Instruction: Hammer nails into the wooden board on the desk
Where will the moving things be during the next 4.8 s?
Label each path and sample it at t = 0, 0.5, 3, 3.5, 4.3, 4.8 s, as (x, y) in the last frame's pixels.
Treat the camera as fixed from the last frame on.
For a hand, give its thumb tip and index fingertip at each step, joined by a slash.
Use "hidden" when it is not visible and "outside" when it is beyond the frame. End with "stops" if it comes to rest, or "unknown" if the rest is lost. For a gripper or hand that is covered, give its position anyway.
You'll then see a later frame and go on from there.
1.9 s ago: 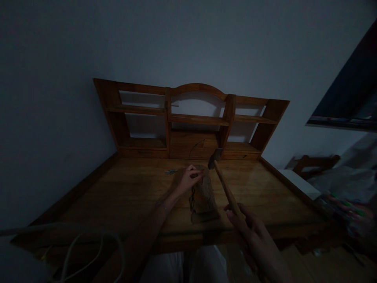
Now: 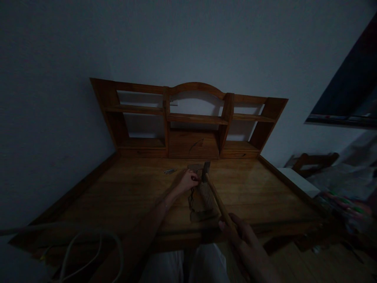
wooden-handled hammer: (219, 202) (218, 199) (238, 181) (245, 184) (239, 185) (239, 185)
right hand: (227, 218)/(228, 216) (226, 219)/(227, 214) (237, 194)/(234, 193) (243, 193)/(239, 196) (237, 192)/(235, 195) (236, 192)/(235, 193)

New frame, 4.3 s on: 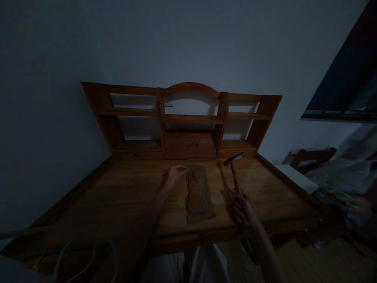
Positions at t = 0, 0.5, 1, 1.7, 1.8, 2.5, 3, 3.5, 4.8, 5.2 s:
wooden-handled hammer: (236, 184) (236, 184) (235, 186) (232, 189) (232, 189) (215, 203) (216, 207) stops
small metal nail: (187, 168) (194, 170) (200, 182) (200, 183) (200, 183) (197, 183) stops
left hand: (190, 170)/(188, 169) (193, 172)/(192, 171) (201, 183)/(199, 183) (201, 184)/(198, 184) (201, 184)/(198, 185) (199, 184)/(195, 185) (200, 186)/(195, 186) stops

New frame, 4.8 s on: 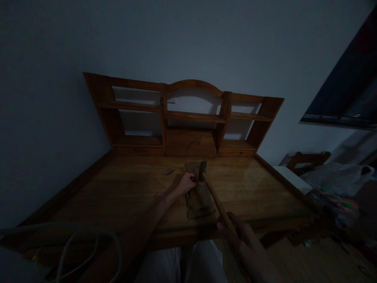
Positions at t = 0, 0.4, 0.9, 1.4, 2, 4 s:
wooden-handled hammer: (217, 204) (217, 203) (220, 201) (232, 189) (235, 189) (235, 190)
small metal nail: (197, 182) (198, 182) (198, 182) (199, 172) (200, 176) hidden
left hand: (202, 184)/(198, 184) (202, 184)/(197, 184) (202, 183)/(198, 184) (198, 173)/(197, 178) (200, 175)/(197, 180) (167, 166)/(166, 166)
right hand: (225, 220)/(227, 215) (225, 220)/(227, 215) (228, 219)/(229, 214) (234, 201)/(234, 199) (235, 199)/(235, 197) (233, 201)/(232, 197)

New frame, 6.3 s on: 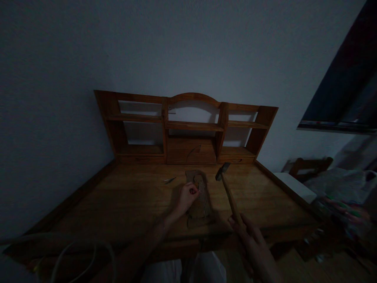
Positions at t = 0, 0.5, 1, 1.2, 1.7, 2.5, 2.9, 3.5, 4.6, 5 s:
wooden-handled hammer: (230, 199) (217, 211) (217, 214) (214, 218) (214, 217) (222, 203) (221, 205) (220, 205) (214, 207) (216, 204)
small metal nail: (199, 191) (198, 191) (198, 192) (195, 195) (197, 195) (197, 186) (198, 188) (198, 189) (194, 186) (193, 185)
left hand: (199, 192)/(197, 195) (198, 192)/(197, 193) (199, 193)/(198, 194) (198, 196)/(198, 193) (199, 194)/(198, 194) (196, 187)/(198, 184) (191, 193)/(200, 188) (192, 194)/(201, 189) (190, 191)/(195, 189) (189, 191)/(193, 191)
right hand: (236, 218)/(237, 215) (225, 243)/(228, 230) (223, 240)/(228, 230) (220, 239)/(224, 232) (219, 236)/(224, 231) (228, 221)/(230, 218) (228, 222)/(230, 219) (227, 222)/(229, 220) (220, 223)/(223, 220) (222, 221)/(225, 218)

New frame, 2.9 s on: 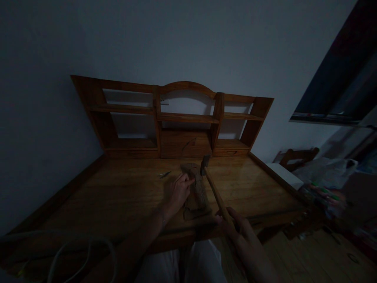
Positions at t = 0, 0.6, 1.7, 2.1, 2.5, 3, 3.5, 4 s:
wooden-handled hammer: (218, 197) (217, 197) (211, 199) (213, 196) (212, 198) (216, 195) (215, 202) (213, 205)
left hand: (187, 186)/(196, 180) (188, 187)/(197, 182) (186, 184)/(191, 182) (186, 184)/(189, 184) (189, 181)/(190, 184) (194, 182)/(193, 183) (194, 183)/(193, 187) (193, 184)/(194, 188)
right hand: (225, 213)/(226, 209) (224, 214)/(226, 210) (218, 215)/(219, 211) (219, 213)/(221, 209) (219, 217)/(221, 211) (222, 213)/(223, 209) (222, 223)/(224, 217) (220, 222)/(221, 216)

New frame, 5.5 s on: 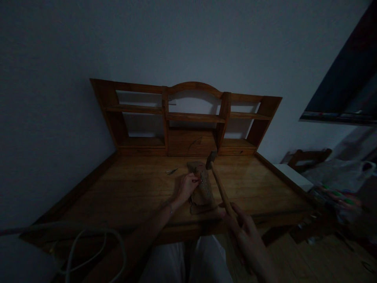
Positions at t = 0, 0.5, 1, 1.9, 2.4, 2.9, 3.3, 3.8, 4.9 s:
wooden-handled hammer: (223, 192) (240, 186) (243, 180) (241, 182) (240, 181) (239, 181) (238, 182) (239, 183) (231, 194)
small metal nail: hidden hidden hidden (179, 177) (194, 179) (202, 180) (202, 180) (202, 181) (201, 184)
left hand: (200, 181)/(201, 182) (195, 179)/(196, 179) (171, 171)/(167, 170) (179, 180)/(179, 179) (195, 178)/(192, 178) (202, 182)/(203, 182) (202, 184)/(204, 184) (200, 182)/(201, 181) (201, 185)/(203, 185)
right hand: (227, 210)/(230, 206) (241, 198)/(237, 196) (243, 189)/(240, 188) (241, 191)/(238, 189) (240, 191)/(237, 189) (240, 192)/(236, 190) (239, 191)/(236, 190) (239, 191)/(237, 190) (241, 222)/(239, 212)

